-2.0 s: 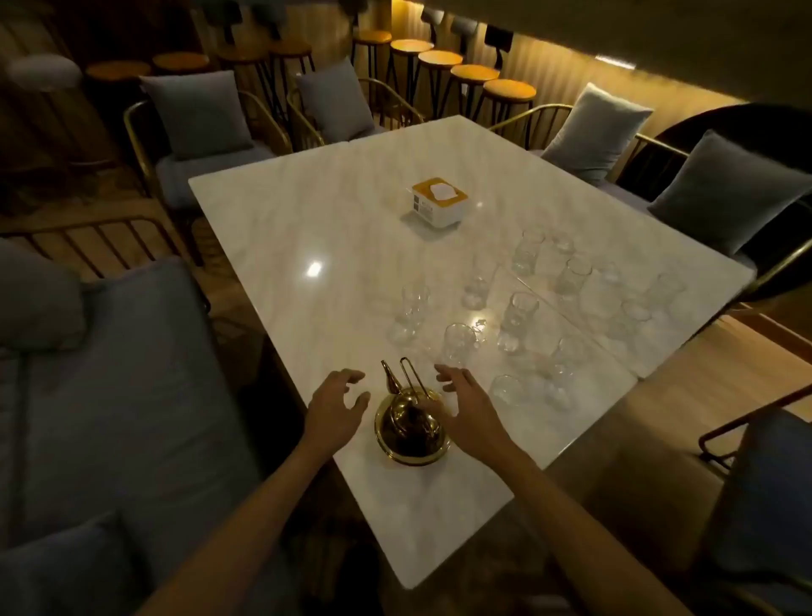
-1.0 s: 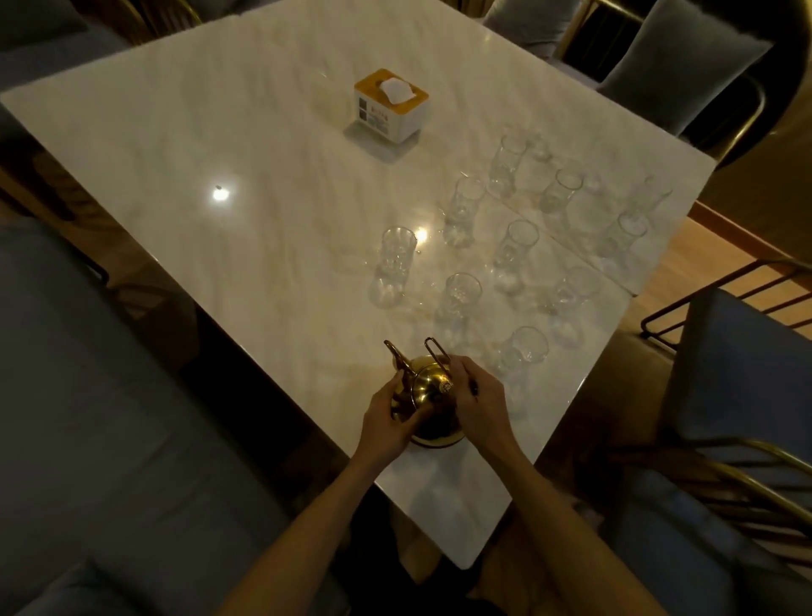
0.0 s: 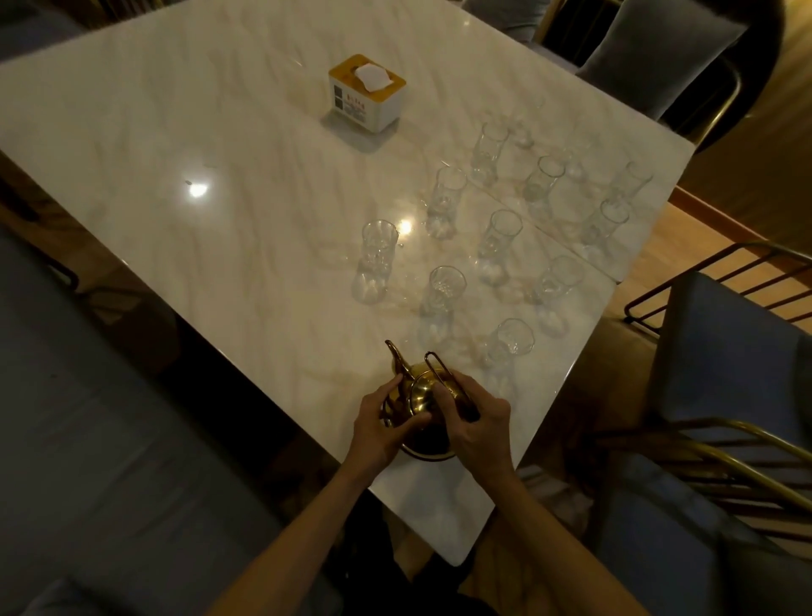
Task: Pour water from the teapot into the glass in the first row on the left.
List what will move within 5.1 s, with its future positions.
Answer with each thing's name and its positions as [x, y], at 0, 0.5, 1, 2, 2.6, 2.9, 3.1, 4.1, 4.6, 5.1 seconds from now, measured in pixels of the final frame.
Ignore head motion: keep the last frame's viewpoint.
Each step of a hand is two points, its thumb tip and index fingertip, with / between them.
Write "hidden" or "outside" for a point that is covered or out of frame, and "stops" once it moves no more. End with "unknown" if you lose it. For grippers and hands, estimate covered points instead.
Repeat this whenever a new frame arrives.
golden teapot: [424, 409] [512, 383] [604, 391] [630, 409] [645, 415] [653, 412] [654, 410] stops
left hand: [430, 414]/[404, 375] [514, 389]/[473, 339] [613, 389]/[553, 341] [621, 396]/[568, 375] [627, 394]/[577, 383] [631, 392]/[584, 383] [632, 389]/[586, 382] [626, 385]/[592, 379] [625, 385]/[589, 379] [637, 385]/[585, 375]
right hand: [441, 386]/[445, 364] [551, 354]/[563, 326] [652, 360]/[669, 336] [647, 357]/[648, 331] [650, 348]/[649, 331] [652, 342]/[646, 328] [650, 340]/[642, 325] [640, 334]/[629, 317] [637, 335]/[627, 318] [651, 340]/[642, 320]

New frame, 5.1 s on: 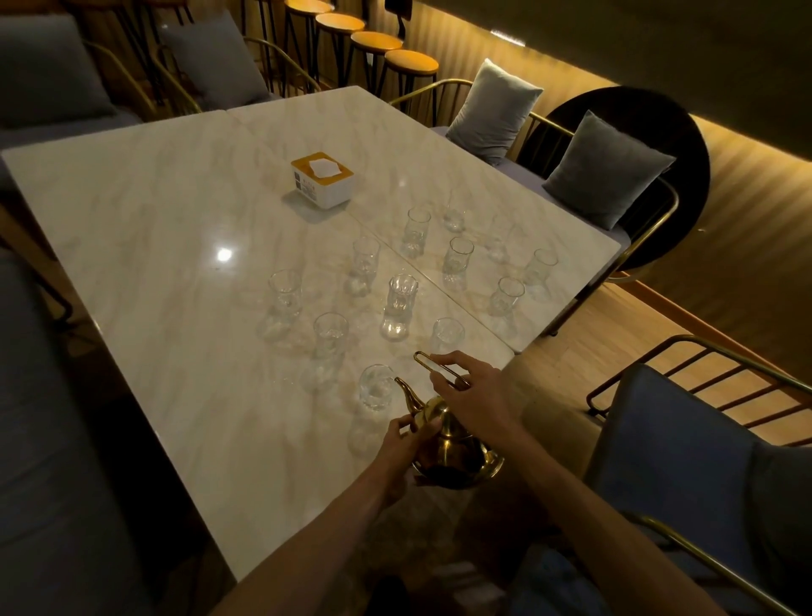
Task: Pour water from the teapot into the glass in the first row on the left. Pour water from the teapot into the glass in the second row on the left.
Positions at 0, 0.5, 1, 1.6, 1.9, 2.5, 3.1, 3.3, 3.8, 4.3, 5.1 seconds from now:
golden teapot: [453, 443] [447, 433] [421, 407] [318, 353] [289, 361] [294, 368] [268, 357] [268, 355] [272, 356] [270, 360] [270, 366]
left hand: [443, 423]/[421, 418] [445, 416]/[413, 401] [418, 389]/[392, 364] [323, 344]/[322, 319] [297, 357]/[314, 334] [300, 361]/[313, 340] [279, 350]/[305, 344] [278, 348]/[303, 348] [284, 348]/[304, 352] [283, 350]/[302, 356] [284, 352]/[303, 361]
right hand: [434, 373]/[432, 355] [448, 375]/[451, 353] [432, 347]/[438, 324] [335, 308]/[349, 287] [309, 319]/[322, 298] [312, 324]/[328, 307] [294, 312]/[314, 301] [298, 304]/[317, 294] stops

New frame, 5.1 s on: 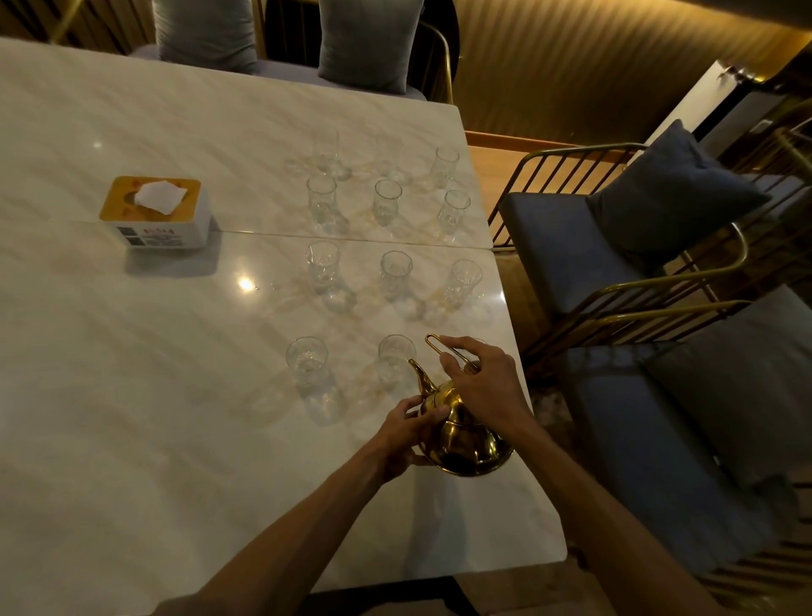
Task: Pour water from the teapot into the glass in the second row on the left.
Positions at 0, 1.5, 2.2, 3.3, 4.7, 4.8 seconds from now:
golden teapot: [462, 429] [439, 421] [365, 410] [370, 415] [382, 418] [382, 417]
left hand: [451, 408]/[429, 401] [436, 406]/[412, 374] [366, 395]/[344, 366] [354, 399]/[344, 392] [363, 400]/[356, 393] [363, 400]/[356, 393]
right hand: [445, 353]/[443, 334] [457, 368]/[462, 349] [379, 356]/[382, 338] [335, 345]/[329, 332] stops

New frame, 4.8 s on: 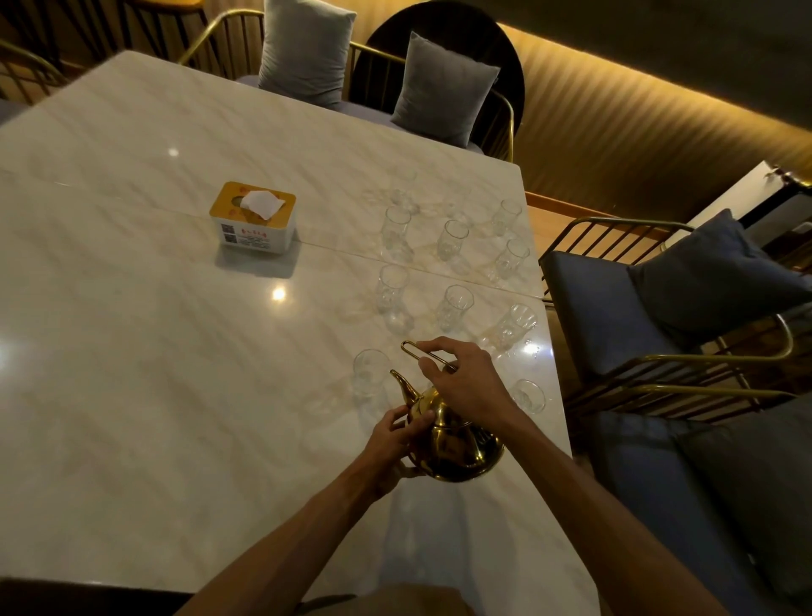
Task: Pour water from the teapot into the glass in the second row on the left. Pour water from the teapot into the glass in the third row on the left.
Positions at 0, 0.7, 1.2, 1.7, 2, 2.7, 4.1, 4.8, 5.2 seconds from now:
golden teapot: [453, 434] [452, 435] [447, 430] [457, 415] [488, 399] [661, 408] [698, 368] [637, 333] [630, 323]
left hand: [436, 415]/[418, 410] [435, 415]/[421, 411] [438, 413]/[410, 400] [453, 401]/[416, 371] [481, 387]/[447, 353] [648, 396]/[589, 362] [706, 357]/[637, 349] [624, 328]/[586, 326] [616, 317]/[576, 325]
right hand: [422, 358]/[417, 342] [423, 358]/[418, 341] [441, 361]/[435, 340] [477, 359]/[478, 335] [521, 345]/[524, 319] [704, 358]/[701, 338] [708, 330]/[703, 316] [645, 293]/[638, 287] [627, 284]/[617, 278]

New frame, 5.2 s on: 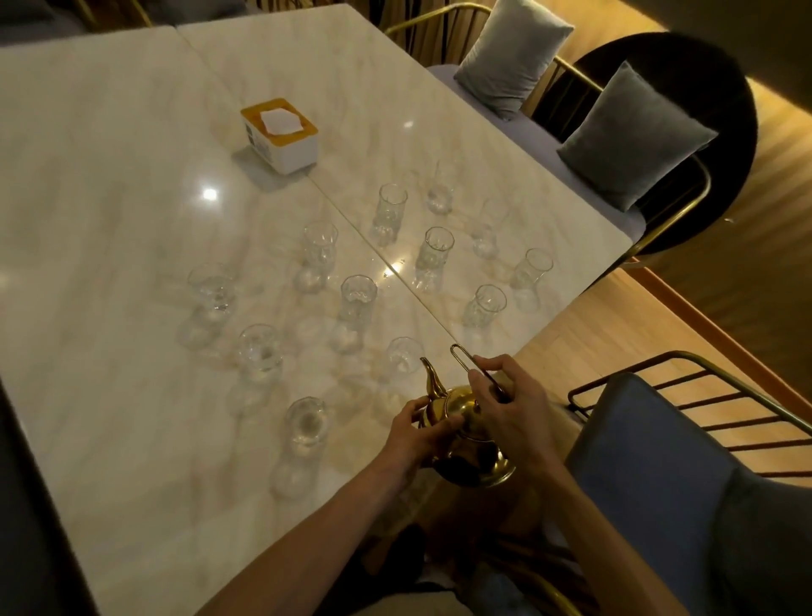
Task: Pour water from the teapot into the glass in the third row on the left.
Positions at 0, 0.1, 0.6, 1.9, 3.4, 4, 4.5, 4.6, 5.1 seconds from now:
golden teapot: [467, 434] [471, 434] [487, 427] [492, 432] [500, 428] [500, 353] [474, 275] [468, 268] [466, 255]
left hand: [461, 416]/[435, 398] [465, 414]/[437, 398] [478, 404]/[449, 395] [479, 408]/[453, 400] [493, 404]/[451, 393] [497, 343]/[440, 329] [477, 263]/[425, 267] [473, 255]/[419, 263] [472, 240]/[420, 258]
right hand: [474, 373]/[475, 360] [475, 369]/[474, 357] [470, 351]/[468, 345] [462, 352]/[458, 342] [490, 361]/[482, 346] [505, 307]/[510, 285] [493, 224]/[486, 205] [492, 215]/[480, 196] [476, 208]/[465, 189]

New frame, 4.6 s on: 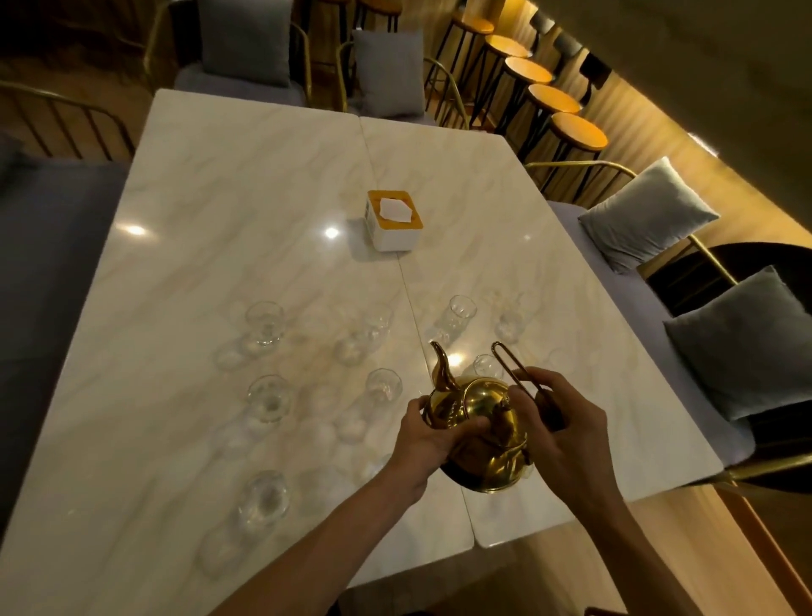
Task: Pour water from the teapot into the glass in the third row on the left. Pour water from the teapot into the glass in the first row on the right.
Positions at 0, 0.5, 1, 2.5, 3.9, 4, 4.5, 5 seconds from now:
golden teapot: [480, 432] [489, 413] [492, 417] [492, 413] [497, 418] [497, 418] [494, 419] [484, 411]
left hand: [490, 421]/[443, 394] [500, 401]/[448, 387] [484, 409]/[442, 405] [470, 400]/[450, 411] [471, 405]/[457, 410] [472, 404]/[458, 409] [477, 404]/[446, 407] [478, 398]/[434, 392]
right hand: [519, 395]/[517, 367] [514, 372]/[511, 347] [491, 375]/[487, 355] [451, 357]/[440, 346] [449, 363]/[436, 348] [448, 363]/[437, 347] [461, 363]/[448, 350] [481, 360]/[474, 342]

